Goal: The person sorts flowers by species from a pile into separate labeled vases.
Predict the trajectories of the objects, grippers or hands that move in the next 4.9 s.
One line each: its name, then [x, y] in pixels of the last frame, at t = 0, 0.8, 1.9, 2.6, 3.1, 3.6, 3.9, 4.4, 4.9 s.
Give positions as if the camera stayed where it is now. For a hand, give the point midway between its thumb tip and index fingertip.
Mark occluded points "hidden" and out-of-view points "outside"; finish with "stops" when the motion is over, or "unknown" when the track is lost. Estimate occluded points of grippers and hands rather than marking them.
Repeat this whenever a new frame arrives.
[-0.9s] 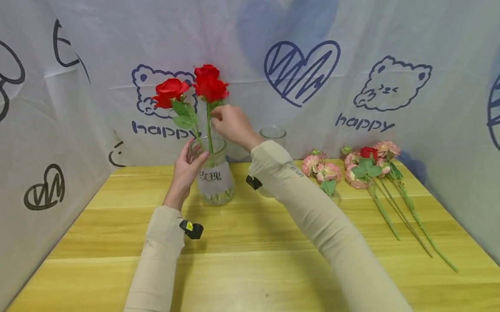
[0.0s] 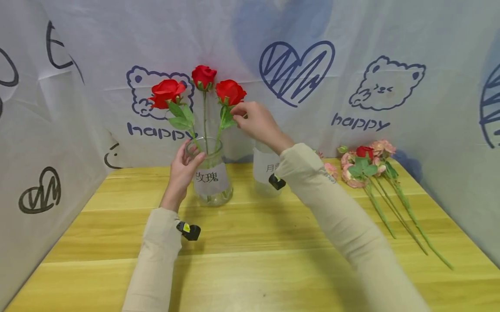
red rosebud on bare stem: [385, 192] [385, 192] [385, 192] [385, 192] [384, 191] [392, 179] [390, 171] [377, 165] [361, 156]
right hand: [232, 118] [298, 120] [363, 162] [374, 181] [374, 183] [380, 173] [381, 165] unknown

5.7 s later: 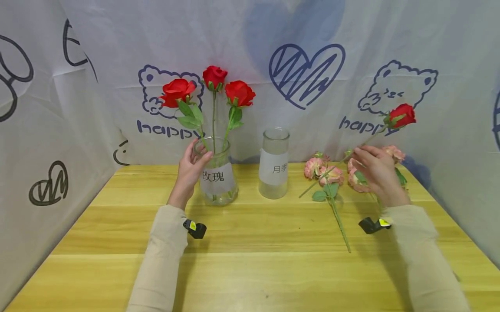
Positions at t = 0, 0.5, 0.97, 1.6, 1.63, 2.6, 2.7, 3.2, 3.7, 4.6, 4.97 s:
red rosebud on bare stem: [358, 149] [350, 147] [338, 139] [317, 125] [314, 125] [282, 109] [278, 110] [264, 113] [257, 107] [243, 104] [224, 108]
right hand: [348, 149] [340, 147] [329, 139] [311, 126] [310, 126] [279, 109] [276, 110] [262, 112] [254, 109] [239, 110] [223, 112]

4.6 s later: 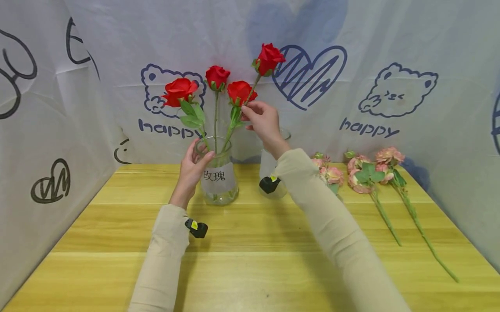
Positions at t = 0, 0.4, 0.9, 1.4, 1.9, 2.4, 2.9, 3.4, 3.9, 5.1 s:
red rosebud on bare stem: [245, 104] [226, 107] [224, 128] stops
right hand: [241, 110] [225, 112] [225, 119] [234, 121] [265, 126] [301, 147] [322, 160] [330, 173] [329, 182] [328, 196]

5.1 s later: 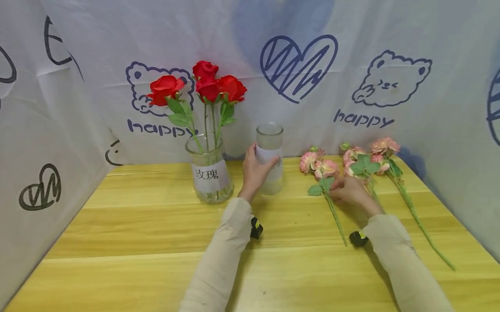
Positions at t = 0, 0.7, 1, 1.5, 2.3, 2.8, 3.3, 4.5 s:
pink flower sprig with green bud: [323, 182] [329, 175] [333, 168] [336, 157] [348, 146] [350, 140] [355, 118] [325, 95]
right hand: [323, 191] [327, 187] [331, 179] [329, 173] [326, 158] [328, 152] [329, 130] [302, 107]

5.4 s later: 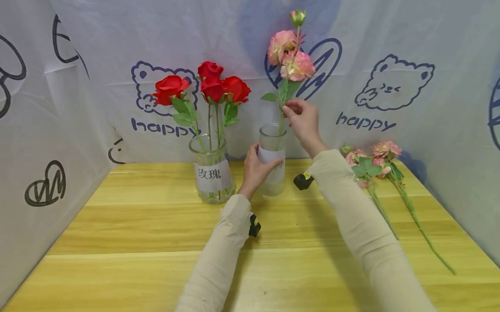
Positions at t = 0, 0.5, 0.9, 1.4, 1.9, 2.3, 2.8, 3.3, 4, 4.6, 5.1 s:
pink flower sprig with green bud: [285, 87] [275, 114] [271, 130] stops
pink flower sprig with pink bud: [366, 178] [366, 178] [366, 178] [366, 178] [366, 178] [366, 178] [366, 178] [364, 177] [368, 159] [372, 143] [363, 131]
right hand: [281, 108] [281, 115] [285, 118] [301, 130] [327, 153] [351, 167] [365, 179] [364, 190] [361, 180] [352, 166] [336, 152]

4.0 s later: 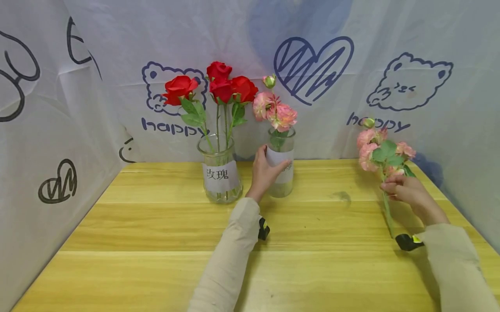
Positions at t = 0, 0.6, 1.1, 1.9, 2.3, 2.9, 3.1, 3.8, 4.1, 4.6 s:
pink flower sprig with pink bud: [382, 162] [387, 146] [377, 133] [367, 99] [363, 88] [357, 95] [349, 100] [313, 109] [305, 119] [296, 136]
right hand: [372, 183] [363, 168] [346, 153] [335, 117] [331, 103] [323, 106] [316, 110] [293, 123] [291, 127] [298, 150]

